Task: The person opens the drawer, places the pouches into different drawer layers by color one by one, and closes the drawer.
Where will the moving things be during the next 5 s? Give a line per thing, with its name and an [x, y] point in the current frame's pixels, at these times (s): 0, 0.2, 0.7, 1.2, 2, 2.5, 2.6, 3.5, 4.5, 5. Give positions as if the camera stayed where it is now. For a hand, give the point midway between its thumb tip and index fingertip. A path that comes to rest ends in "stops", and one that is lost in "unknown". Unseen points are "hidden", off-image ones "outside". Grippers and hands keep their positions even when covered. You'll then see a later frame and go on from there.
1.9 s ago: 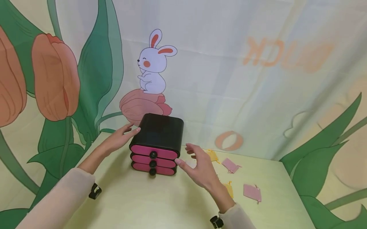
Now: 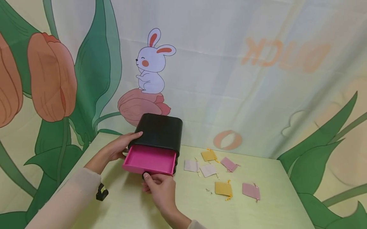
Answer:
white drawstring pouch: [191, 165] [191, 165] [191, 165] [191, 165] [191, 166] [190, 165] [190, 162] [146, 156] [145, 160] [147, 161]
right hand: [147, 171] [147, 172] [163, 178] [191, 165] [197, 164] [196, 158] [196, 154] [156, 147] [152, 149] [179, 146]

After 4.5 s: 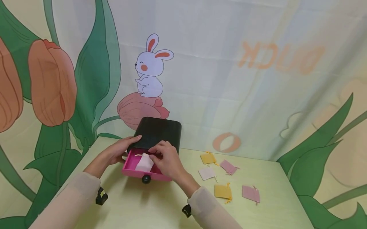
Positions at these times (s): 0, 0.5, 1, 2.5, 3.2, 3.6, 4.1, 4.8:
white drawstring pouch: [206, 173] [206, 173] [206, 173] [203, 166] [170, 160] [162, 166] stops
right hand: [152, 152] [179, 148] [205, 157] [208, 159] [180, 151] [170, 157] [171, 156] [167, 155]

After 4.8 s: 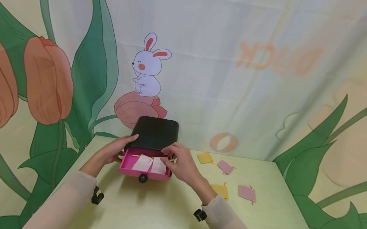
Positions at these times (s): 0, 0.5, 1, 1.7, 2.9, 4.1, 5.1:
pink drawer with black knob: [146, 165] [146, 165] [146, 164] [148, 158] stops
pink drawer with black knob: hidden hidden hidden [141, 170] [149, 165] [146, 173] [146, 174]
right hand: [163, 153] [142, 183] [143, 179] [148, 161] [150, 165] [144, 183] [181, 180]

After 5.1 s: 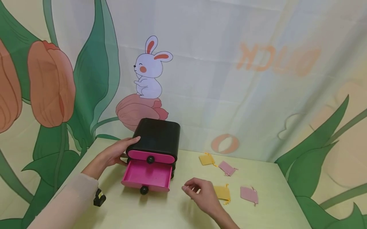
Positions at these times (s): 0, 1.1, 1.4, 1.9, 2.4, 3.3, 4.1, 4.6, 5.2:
yellow drawstring pouch: [222, 193] [221, 194] [214, 192] [180, 172] [150, 173] [141, 173] stops
yellow drawstring pouch: [206, 160] [206, 160] [206, 160] [206, 160] [206, 160] [206, 160] [206, 160] [205, 159] [191, 157]
right hand: [183, 181] [225, 190] [219, 183] [190, 164] [159, 164] [166, 162] [210, 154] [210, 158] [198, 153]

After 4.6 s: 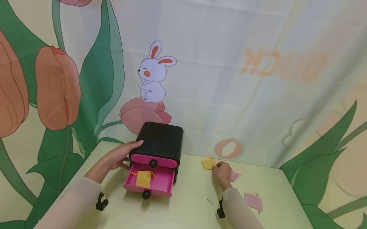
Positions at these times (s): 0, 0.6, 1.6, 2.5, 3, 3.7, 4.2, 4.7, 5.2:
pink drawer with black knob: [150, 181] [150, 181] [150, 181] [150, 181] [150, 181] [151, 179] [152, 173] [153, 169] [153, 170]
yellow drawstring pouch: [208, 163] [194, 162] [162, 180] [161, 183] [162, 177] [162, 177] [162, 177] hidden hidden
right hand: [213, 162] [201, 157] [172, 170] [168, 173] [158, 183] [149, 187] [152, 176] [153, 171] [155, 178]

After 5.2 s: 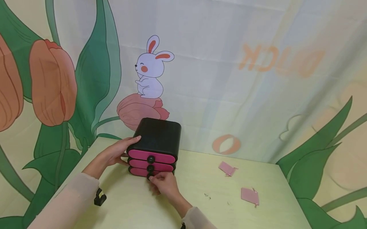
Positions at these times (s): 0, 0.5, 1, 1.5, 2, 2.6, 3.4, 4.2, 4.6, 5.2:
pink drawer with black knob: [151, 174] [151, 174] [150, 174] [149, 179] [148, 182] stops
pink drawstring pouch: [227, 169] [227, 169] [227, 169] [227, 169] [227, 169] [227, 169] hidden [226, 169] [225, 169] [196, 169]
right hand: [153, 174] [152, 176] [151, 175] [148, 186] [147, 192] [164, 186] [212, 163] [227, 169] [226, 170] [203, 165]

